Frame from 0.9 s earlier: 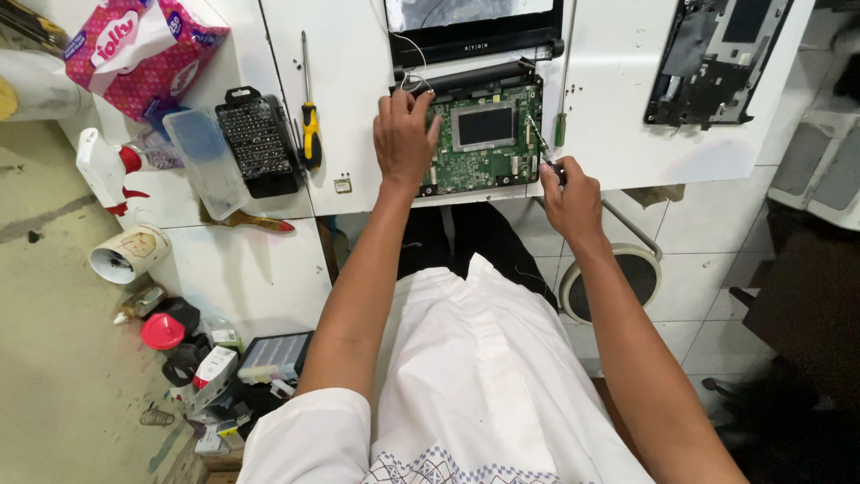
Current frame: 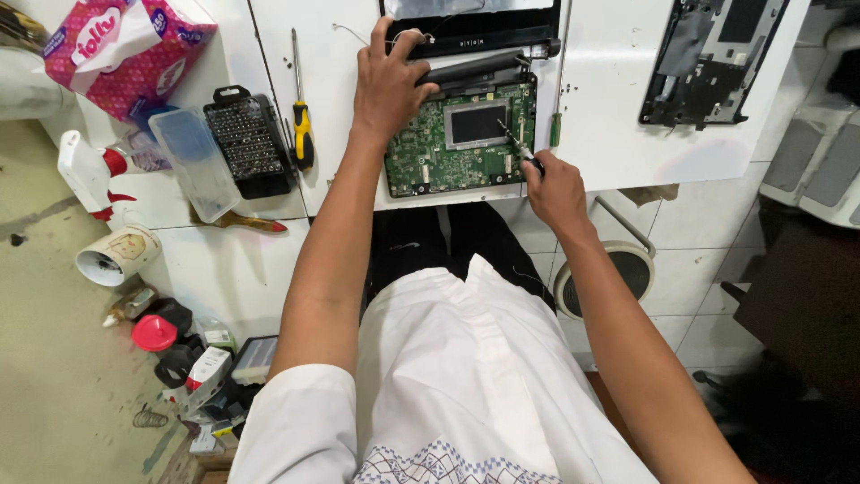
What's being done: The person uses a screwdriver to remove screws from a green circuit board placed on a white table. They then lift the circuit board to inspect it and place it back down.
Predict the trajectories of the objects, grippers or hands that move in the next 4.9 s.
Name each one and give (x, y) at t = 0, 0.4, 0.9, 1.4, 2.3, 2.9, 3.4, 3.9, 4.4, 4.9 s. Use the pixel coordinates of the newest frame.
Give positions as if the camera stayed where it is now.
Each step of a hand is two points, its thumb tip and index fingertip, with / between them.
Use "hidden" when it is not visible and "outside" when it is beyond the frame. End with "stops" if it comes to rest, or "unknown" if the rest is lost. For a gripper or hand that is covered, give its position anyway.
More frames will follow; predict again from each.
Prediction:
black and silver precision screwdriver: (525, 152) (525, 152) (525, 156) (522, 167) (534, 171) (555, 6) outside (534, 25) (591, 164) (588, 144)
long black laptop hinge cover: (468, 67) (463, 54) (466, 50) (462, 47) (458, 43) (453, 45) (431, 43) (367, 67) stops
laptop screen panel: (473, 16) (473, 16) (473, 16) (473, 16) outside outside outside (368, 4) stops
left hand: (437, 86)/(425, 71) (434, 68)/(420, 52) (436, 51)/(422, 21) (437, 56)/(435, 26) (480, 65)/outside (431, 83)/outside (408, 67)/(406, 3) (376, 77)/(366, 16) (456, 190)/(454, 156) (470, 192)/(475, 149)
right hand: (524, 164)/(533, 165) (524, 166)/(533, 165) (523, 166)/(532, 169) (522, 179)/(534, 179) (530, 177)/(539, 184) (527, 56)/(552, 34) (504, 51)/(535, 26) (506, 39)/(529, 55) (579, 176)/(585, 185) (577, 163)/(596, 151)

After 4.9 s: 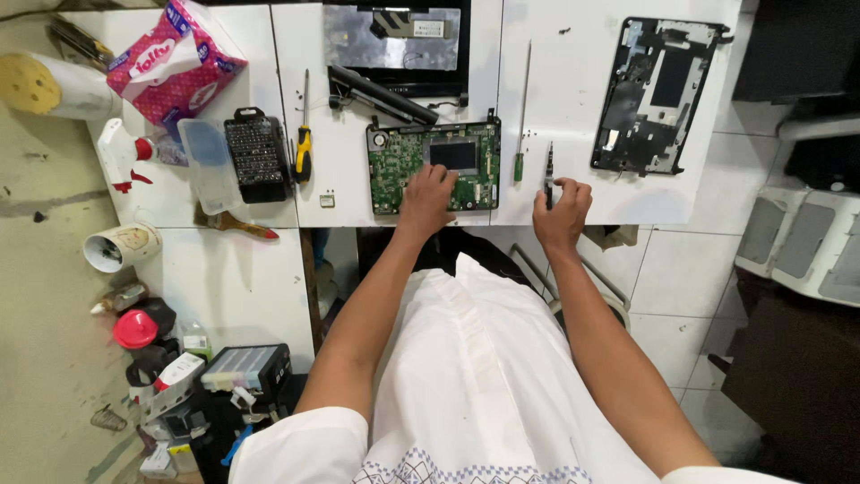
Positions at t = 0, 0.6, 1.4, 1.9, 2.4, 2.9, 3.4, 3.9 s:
green circuit board: (433, 169) (435, 171) (474, 169) (568, 117) (506, 103) (486, 100) stops
left hand: (449, 216)/(455, 178) (451, 218)/(457, 174) (471, 230)/(477, 202) (379, 191)/(385, 186) (382, 106)/(403, 94) (372, 127)/(384, 108) (364, 132)/(381, 112) (350, 148)/(358, 124)
right hand: (542, 195)/(556, 184) (493, 185)/(503, 181) (538, 173)/(531, 172) (653, 149)/(644, 153) (614, 122)/(603, 123) (620, 105)/(603, 104) (630, 126)/(611, 127) (642, 146)/(622, 128)

